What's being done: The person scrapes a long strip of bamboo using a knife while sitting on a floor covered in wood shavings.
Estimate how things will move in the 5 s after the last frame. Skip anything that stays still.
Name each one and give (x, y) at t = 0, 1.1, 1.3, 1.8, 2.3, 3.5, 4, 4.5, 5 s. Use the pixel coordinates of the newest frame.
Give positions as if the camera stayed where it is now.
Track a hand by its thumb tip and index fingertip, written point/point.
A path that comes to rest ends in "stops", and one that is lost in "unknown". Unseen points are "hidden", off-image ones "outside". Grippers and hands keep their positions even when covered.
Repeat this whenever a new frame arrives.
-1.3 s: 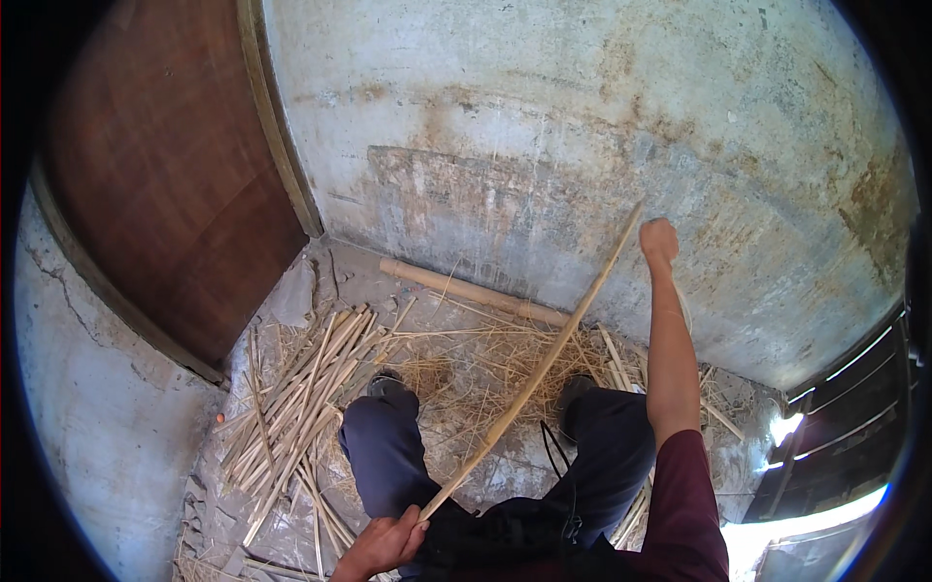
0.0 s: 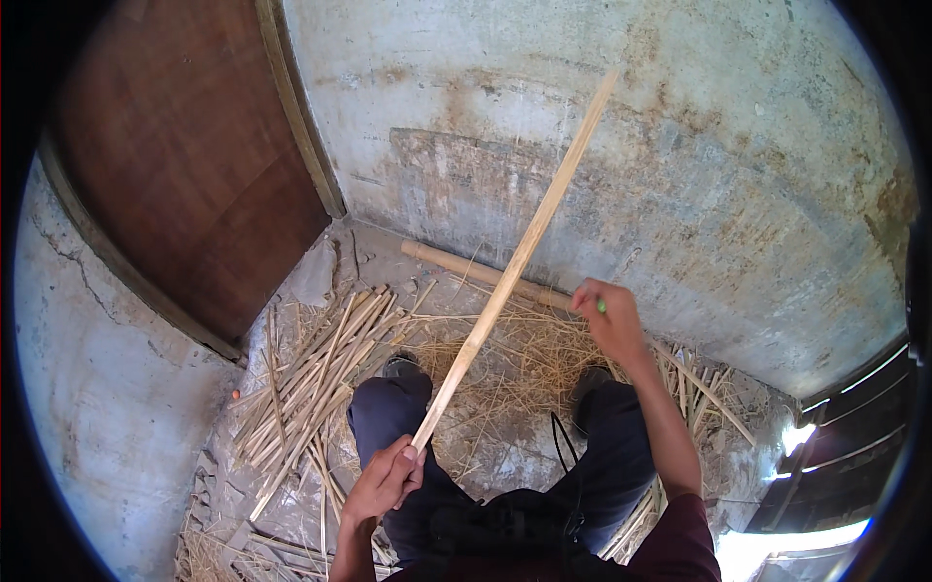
long flat bamboo strip: (514, 271) (547, 260) (544, 259) (530, 254) (541, 242) (544, 239) (533, 237) stops
knife with green handle: (600, 304) (499, 366) (498, 361) (491, 355) (498, 354) (501, 342) (507, 324) (495, 334) (512, 316)
left hand: (410, 447)/(419, 467) (450, 441)/(453, 470) (447, 442)/(451, 471) (438, 438)/(441, 467) (447, 437)/(451, 468) (455, 429)/(459, 455) (451, 423)/(456, 450) (452, 428)/(456, 453) (451, 420)/(455, 449)
right hand: (587, 302)/(580, 302) (519, 359)/(523, 344) (518, 354)/(525, 341) (514, 345)/(520, 337) (519, 339)/(522, 326) (520, 328)/(520, 315) (522, 322)/(525, 316) (514, 324)/(518, 316) (509, 322)/(511, 314)

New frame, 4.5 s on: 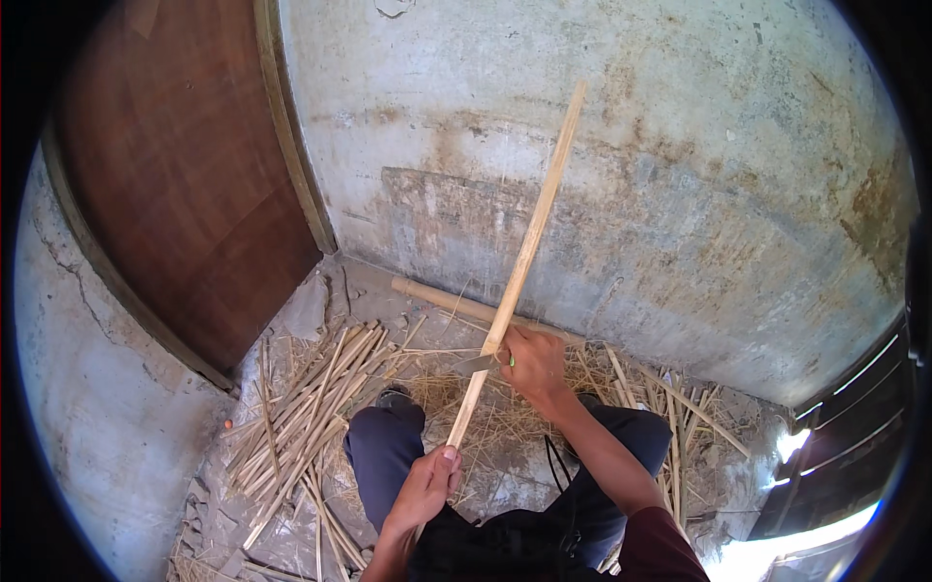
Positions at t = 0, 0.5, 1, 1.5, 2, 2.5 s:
knife with green handle: (486, 362) (501, 345) (499, 369) (573, 323) (496, 373) (585, 319)
left hand: (449, 449)/(453, 473) (448, 441)/(453, 469) (452, 452)/(454, 481) (430, 452)/(435, 480) (452, 461)/(453, 488) (439, 467)/(443, 491)
right hand: (504, 353)/(508, 345) (499, 351)/(500, 343) (510, 339)/(510, 328) (559, 312)/(554, 310) (510, 359)/(508, 355) (570, 310)/(567, 301)

